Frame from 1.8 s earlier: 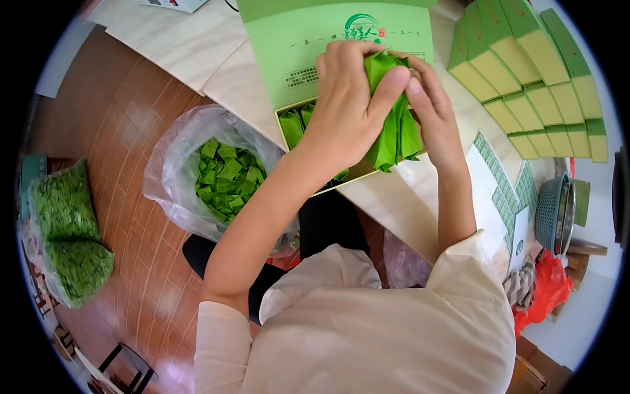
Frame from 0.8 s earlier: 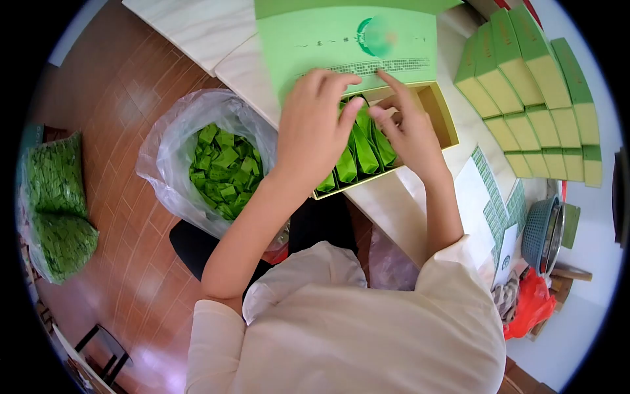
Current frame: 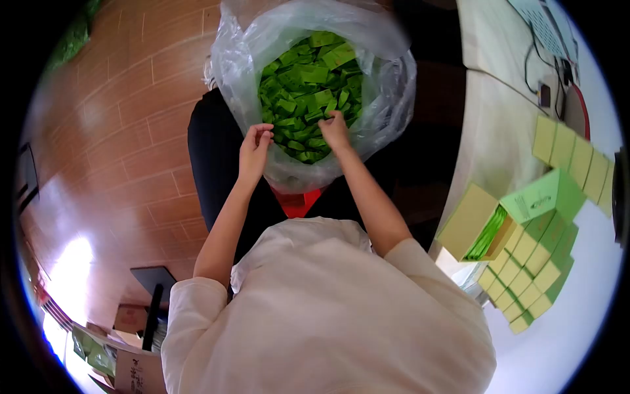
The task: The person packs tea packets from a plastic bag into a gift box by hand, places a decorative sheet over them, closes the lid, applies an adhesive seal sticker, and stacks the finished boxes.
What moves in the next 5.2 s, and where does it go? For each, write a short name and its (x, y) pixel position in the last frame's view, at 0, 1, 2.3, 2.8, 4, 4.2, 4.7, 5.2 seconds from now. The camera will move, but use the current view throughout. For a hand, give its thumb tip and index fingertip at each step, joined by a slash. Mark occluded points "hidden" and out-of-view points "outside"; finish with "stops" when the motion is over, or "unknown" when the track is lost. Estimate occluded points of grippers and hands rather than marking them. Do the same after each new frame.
bunch of green tea packets: hidden hidden (314, 147) (315, 162) (284, 177) (283, 166) (282, 151) (277, 146)
right hand: (319, 121)/(331, 111) (312, 117)/(306, 108) (335, 136)/(332, 130) (313, 153)/(300, 162) (316, 134)/(322, 117) (310, 136)/(311, 116) (312, 153)/(302, 139) (326, 130)/(326, 126)

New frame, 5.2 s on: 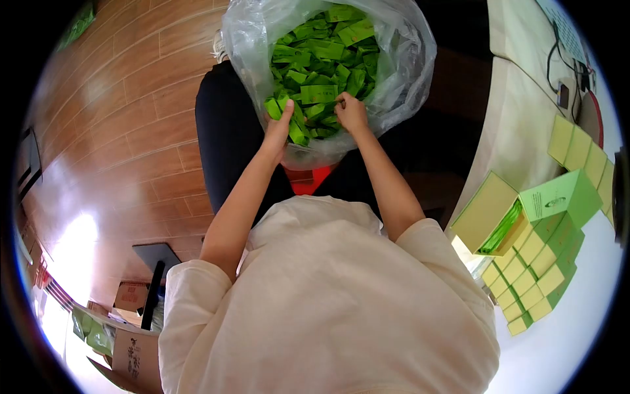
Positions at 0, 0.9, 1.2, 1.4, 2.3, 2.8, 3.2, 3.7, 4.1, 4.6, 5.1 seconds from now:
bunch of green tea packets: (287, 120) (339, 172) (328, 186) (310, 210) (522, 255) (515, 251) (508, 242) (509, 235) (509, 235) hidden hidden
left hand: (293, 102)/(281, 104) (354, 172)/(342, 142) (351, 196)/(328, 146) (327, 217)/(309, 173) (528, 265)/(542, 229) (529, 251)/(533, 226) (523, 228)/(534, 224) (489, 194)/(492, 184) (291, 115)/(294, 105) (280, 114)/(279, 107) (283, 98)/(284, 101)
right hand: (340, 107)/(340, 103) (369, 157)/(370, 149) (358, 165)/(364, 145) (329, 209)/(325, 178) (539, 256)/(535, 235) (533, 249)/(526, 227) (523, 238)/(526, 221) (527, 257)/(532, 249) (374, 182)/(375, 171) (332, 114)/(330, 98) (328, 96)/(329, 93)

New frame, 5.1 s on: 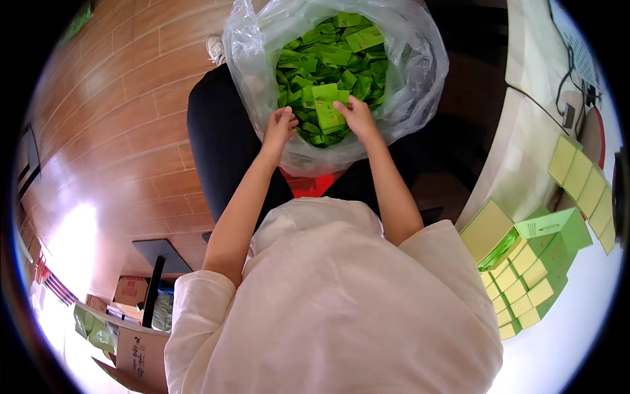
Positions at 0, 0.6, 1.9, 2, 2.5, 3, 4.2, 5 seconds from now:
green tea gift box with hinged lid: (509, 241) (509, 241) (509, 241) (509, 241) (509, 241) (509, 241) (509, 241) (502, 224)
bunch of green tea packets: (328, 106) (291, 130) (291, 127) (290, 127) (296, 115) (357, 173) (507, 269) (503, 251)
left hand: (289, 108)/(289, 109) (292, 113)/(295, 115) (303, 117)/(279, 118) (301, 116)/(277, 117) (309, 108)/(279, 105) (382, 184)/(357, 126) (527, 265)/(525, 249) (525, 269)/(535, 260)
right hand: (334, 106)/(335, 102) (345, 136)/(341, 131) (312, 130)/(309, 122) (319, 114)/(320, 106) (324, 85)/(328, 81) (390, 165)/(386, 140) (529, 266)/(525, 250) (513, 252)/(521, 249)

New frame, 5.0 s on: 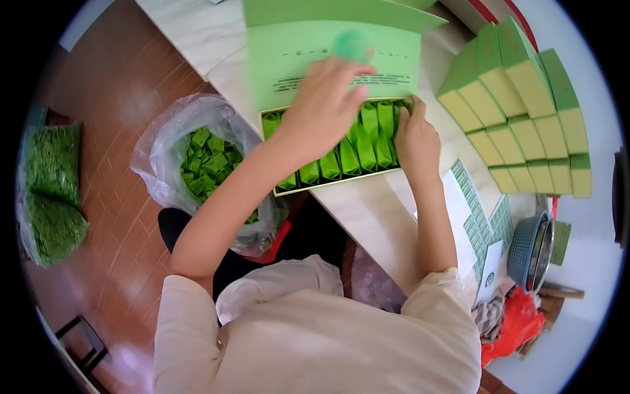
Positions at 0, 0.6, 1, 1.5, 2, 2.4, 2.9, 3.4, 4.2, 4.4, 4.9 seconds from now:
bunch of green tea packets: hidden hidden hidden hidden (203, 197) (186, 203) (175, 196) (200, 208) (213, 240) (214, 239) (414, 164)
left hand: (364, 99)/(365, 78) (226, 163)/(215, 139) (143, 201)/(142, 197) (153, 196)/(154, 193) (171, 195)/(186, 195) (177, 196)/(186, 196) (165, 196)/(173, 194) (172, 199)/(190, 205) (196, 218)/(215, 203) (207, 226)/(213, 201) (388, 190)/(393, 96)
right hand: (403, 113)/(413, 99) (345, 120)/(369, 100) (196, 181)/(194, 172) (220, 180)/(219, 168) (202, 190)/(196, 186) (196, 188)/(195, 175) (200, 175)/(200, 172) (189, 196)/(201, 198) (177, 199)/(182, 197) (190, 195)/(192, 191) (404, 153)/(451, 121)

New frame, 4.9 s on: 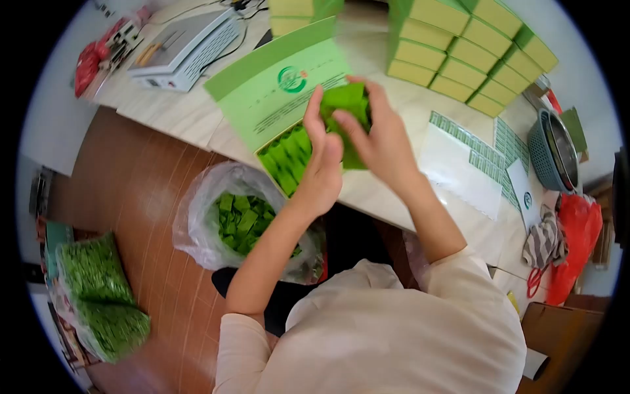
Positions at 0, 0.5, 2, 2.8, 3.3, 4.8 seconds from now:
bunch of green tea packets: (346, 118) (362, 102) (367, 104) stops
translucent sheet with green logo: (526, 196) (526, 196) (526, 196) (521, 183) (520, 182) (346, 138)
left hand: (319, 135)/(313, 89) (361, 125)/(354, 101) (338, 135)/(335, 107) (331, 156)/(332, 127) (333, 156)/(330, 125) (316, 159)/(320, 162)
right hand: (338, 116)/(355, 78) (354, 86)/(356, 71) (403, 107)/(405, 97) (510, 186)/(521, 179) (523, 181)/(525, 180) (325, 168)/(329, 157)

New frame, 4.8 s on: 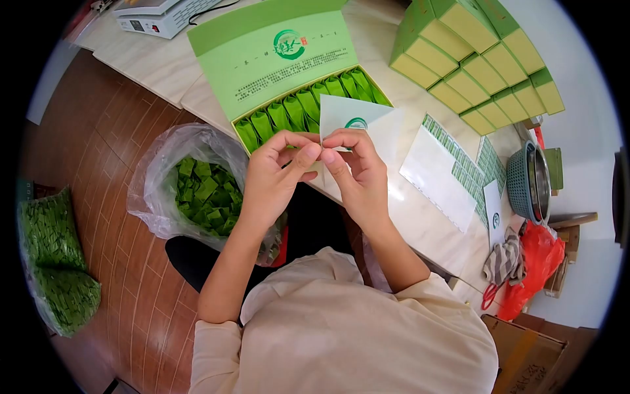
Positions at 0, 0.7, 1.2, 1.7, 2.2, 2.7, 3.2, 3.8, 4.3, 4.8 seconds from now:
green tea gift box with hinged lid: (303, 98) (303, 98) (303, 98) (303, 98) (303, 98) (303, 98) (303, 98) (303, 98) (313, 131) (310, 129)
translucent sheet with green logo: (354, 126) (352, 133) (341, 140) (320, 145) (314, 115) (323, 108) (320, 114) (320, 114) hidden hidden
translucent sheet with green logo: (360, 128) (362, 135) (365, 140) (354, 153) (534, 186) (498, 212) stops
left hand: (315, 143)/(315, 146) (316, 143)/(312, 145) (321, 144)/(318, 143) (309, 138)/(301, 122) (243, 121)/(236, 100) (290, 151)/(247, 120) (268, 150)/(237, 124) (202, 68)/(209, 60) (296, 165)/(298, 120) (273, 153)/(265, 105)
right hand: (323, 155)/(328, 143) (321, 154)/(329, 141) (324, 155)/(331, 145) (367, 147)/(367, 145) (552, 204)/(559, 196) (480, 187)/(485, 179) (390, 107)/(394, 92) (408, 77)/(391, 72) (394, 115)/(378, 100) (375, 148)/(380, 113)

